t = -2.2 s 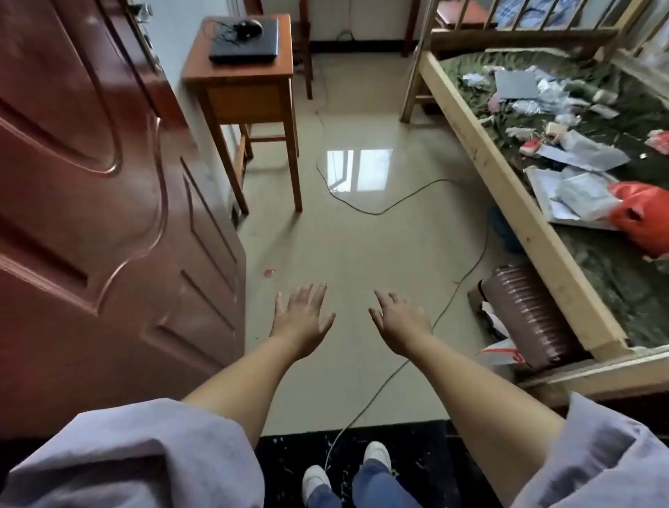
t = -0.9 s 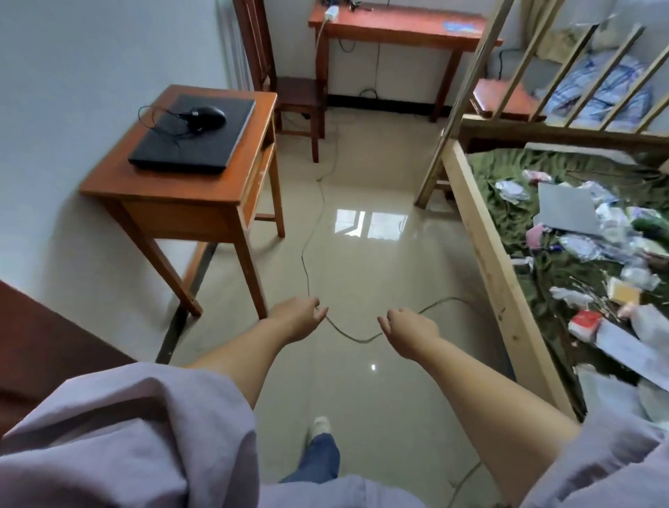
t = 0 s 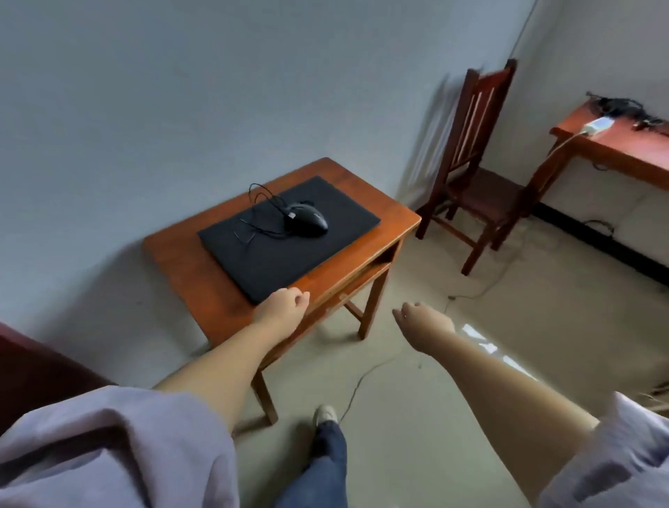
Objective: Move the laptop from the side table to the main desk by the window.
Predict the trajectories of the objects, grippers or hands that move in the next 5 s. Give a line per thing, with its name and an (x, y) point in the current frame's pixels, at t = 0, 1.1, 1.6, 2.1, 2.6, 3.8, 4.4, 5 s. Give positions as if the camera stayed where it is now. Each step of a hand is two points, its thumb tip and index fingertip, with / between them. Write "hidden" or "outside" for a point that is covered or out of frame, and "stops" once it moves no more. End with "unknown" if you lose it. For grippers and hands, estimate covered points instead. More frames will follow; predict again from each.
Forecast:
black laptop: (287, 237) (295, 247) (325, 233) (453, 234) (585, 261) outside outside outside
black wired mouse: (306, 219) (306, 219) (341, 212) (480, 223) (624, 252) outside outside outside
thin black mouse cable with USB plug: (263, 213) (263, 213) (306, 192) (459, 190) (605, 213) outside outside outside
left hand: (304, 290)/(298, 308) (220, 248)/(203, 273) (258, 206)/(245, 234) (411, 181)/(391, 199) (543, 203)/(515, 216) outside outside outside
right hand: (405, 319)/(397, 311) (339, 196)/(352, 203) (379, 194)/(386, 214) (537, 235)/(534, 260) outside outside outside outside

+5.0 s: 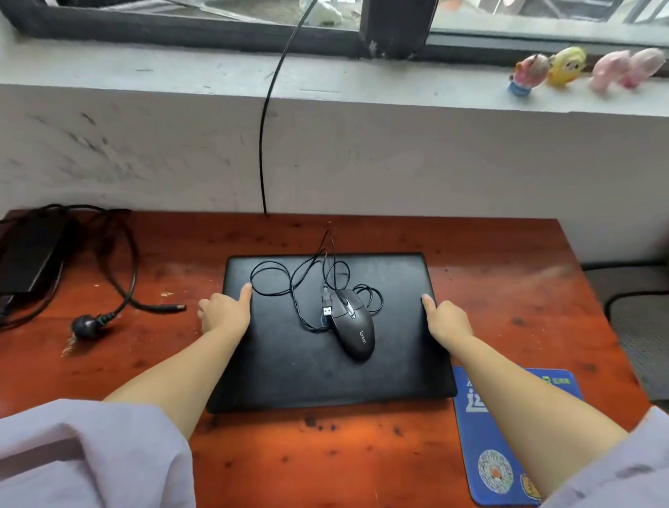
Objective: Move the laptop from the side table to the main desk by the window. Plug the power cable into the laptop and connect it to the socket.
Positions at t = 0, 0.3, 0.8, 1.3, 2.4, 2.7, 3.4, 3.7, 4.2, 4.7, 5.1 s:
black laptop: (329, 330) (329, 330) (332, 327) (332, 327) (320, 318) (315, 316) (320, 320) (240, 378) stops
black charger cable with barrel connector: (165, 309) (165, 309) (165, 309) (175, 309) (218, 258) (221, 258) (226, 275) (214, 278) stops
black power cord with mains plug: (87, 328) (87, 328) (87, 328) (87, 328) (87, 328) (87, 328) (87, 328) (87, 328) (96, 318) outside outside
left hand: (245, 283)/(218, 305) (242, 292)/(215, 304) (198, 329)/(201, 319) (161, 309)/(172, 297) (210, 255)/(217, 252) (213, 254)/(221, 251) (224, 274)/(223, 272) (200, 289)/(205, 274) outside outside outside
right hand: (428, 296)/(439, 320) (427, 301)/(444, 313) (349, 270)/(350, 260) (232, 268)/(233, 261) (239, 228)/(251, 242) (237, 227)/(249, 242) (241, 249)/(252, 261) (221, 253)/(224, 252) (99, 300)/(101, 317) outside outside

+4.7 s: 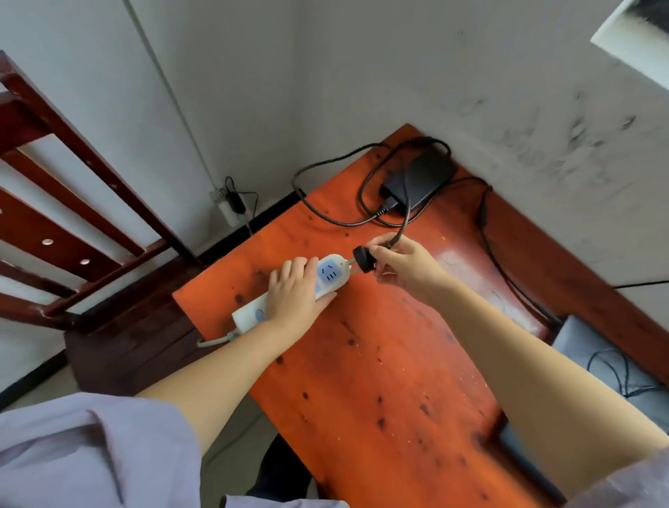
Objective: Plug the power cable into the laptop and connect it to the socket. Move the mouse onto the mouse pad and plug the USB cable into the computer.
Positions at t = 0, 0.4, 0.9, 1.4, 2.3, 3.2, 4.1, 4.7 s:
black power cord with mains plug: (365, 258) (336, 261) (332, 262) (335, 263) (334, 262) (330, 265) stops
left hand: (333, 289)/(314, 257) (333, 290)/(311, 259) (331, 288)/(309, 259) (332, 287)/(310, 255) (333, 286)/(311, 254) (332, 285)/(310, 256) (332, 287)/(312, 259) (356, 312)/(352, 300)
right hand: (371, 249)/(370, 250) (340, 253)/(334, 253) (333, 256)/(326, 255) (339, 256)/(331, 254) (337, 252)/(331, 252) (329, 255)/(327, 256) (324, 267)/(329, 263) (424, 288)/(422, 265)

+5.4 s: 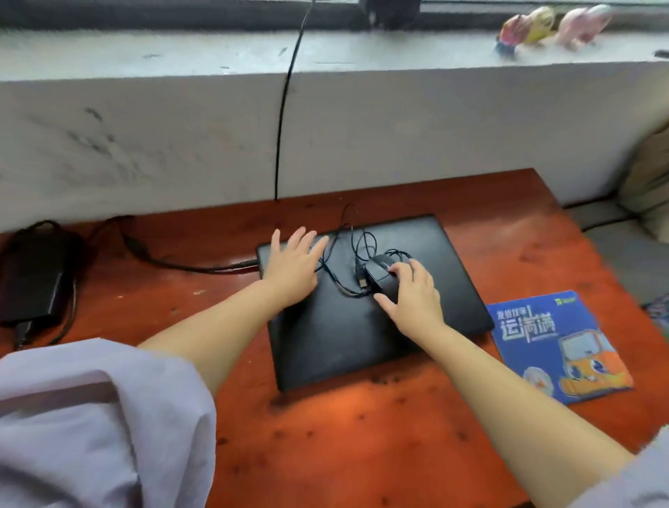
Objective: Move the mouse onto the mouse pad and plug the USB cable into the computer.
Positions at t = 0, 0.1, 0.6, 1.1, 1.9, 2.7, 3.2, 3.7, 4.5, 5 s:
black laptop: (371, 302) (371, 302) (371, 302) (371, 302) (371, 302) (371, 302) (377, 289) (402, 283) (407, 280) (412, 278)
black wired mouse: (385, 279) (385, 275) (530, 258) (583, 336) (583, 344) stops
thin black mouse cable with USB plug: (350, 257) (346, 257) (417, 259) (457, 254) (520, 232) (501, 238) (483, 256) (493, 245) stops
left hand: (314, 274)/(321, 235) (317, 271)/(319, 243) (420, 244)/(396, 241) (468, 251)/(457, 249) (556, 199)/(568, 199) (437, 220)/(412, 220) (441, 211)/(429, 220) (448, 193)/(438, 201) stops
right hand: (378, 294)/(393, 270) (377, 290)/(390, 267) (511, 270)/(524, 250) (562, 348)/(581, 333) (567, 179)/(556, 184) (544, 174)/(541, 179) (493, 211)/(477, 221) (473, 211)/(470, 218) (471, 211)/(463, 212) (471, 215)/(469, 211)

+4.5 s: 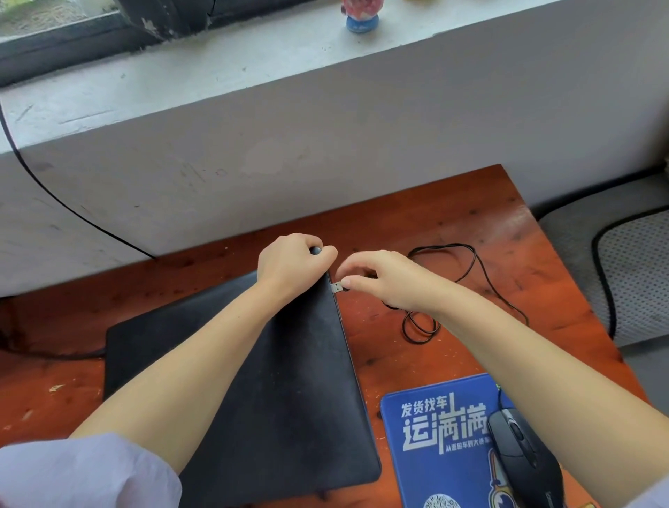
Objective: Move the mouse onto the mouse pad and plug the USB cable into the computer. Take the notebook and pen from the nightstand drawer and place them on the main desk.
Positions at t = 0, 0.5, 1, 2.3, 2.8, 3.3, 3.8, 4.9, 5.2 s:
black laptop: (243, 390) (242, 391) (246, 380) (197, 451) stops
thin black mouse cable with USB plug: (426, 291) (427, 289) (432, 283) (447, 241) stops
left hand: (325, 250)/(309, 266) (322, 248)/(308, 264) (333, 259)/(326, 273) outside outside outside outside outside outside
right hand: (341, 279)/(335, 278) (339, 286)/(336, 280) (348, 293)/(346, 282) outside outside outside outside outside outside

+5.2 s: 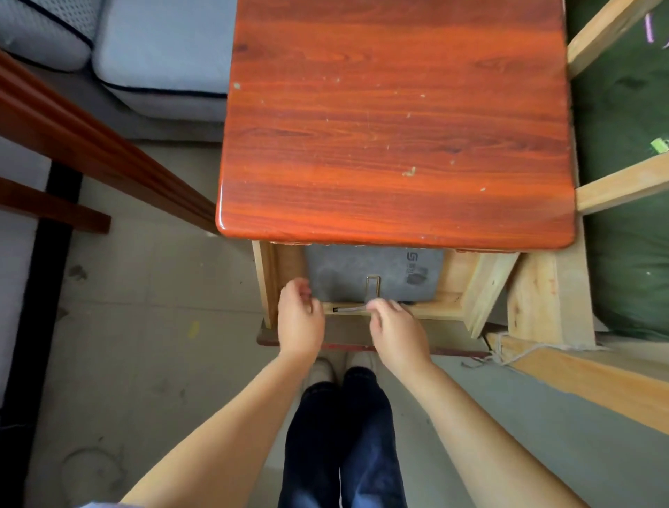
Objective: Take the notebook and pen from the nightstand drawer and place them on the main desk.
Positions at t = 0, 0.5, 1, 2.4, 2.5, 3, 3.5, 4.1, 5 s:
wooden drawer with red front: (371, 314) (371, 314) (371, 314) (390, 258) (391, 250) (356, 252) (356, 252) hidden hidden
gray ring-bound notebook: (373, 272) (379, 276) (381, 332) (351, 298) (352, 285) (357, 311) outside hidden outside
black and clear pen: (366, 308) (382, 317) (485, 379) (459, 312) (457, 296) (473, 290) outside hidden outside
left hand: (309, 299)/(305, 283) (337, 258)/(323, 252) (329, 347)/(344, 330) (349, 312)/(375, 290) (347, 294)/(372, 275) (343, 319)/(355, 309) outside unknown
right hand: (377, 313)/(368, 308) (383, 318)/(380, 316) (467, 376)/(451, 387) (458, 307)/(469, 274) (457, 279)/(465, 254) (468, 274)/(455, 242) outside unknown

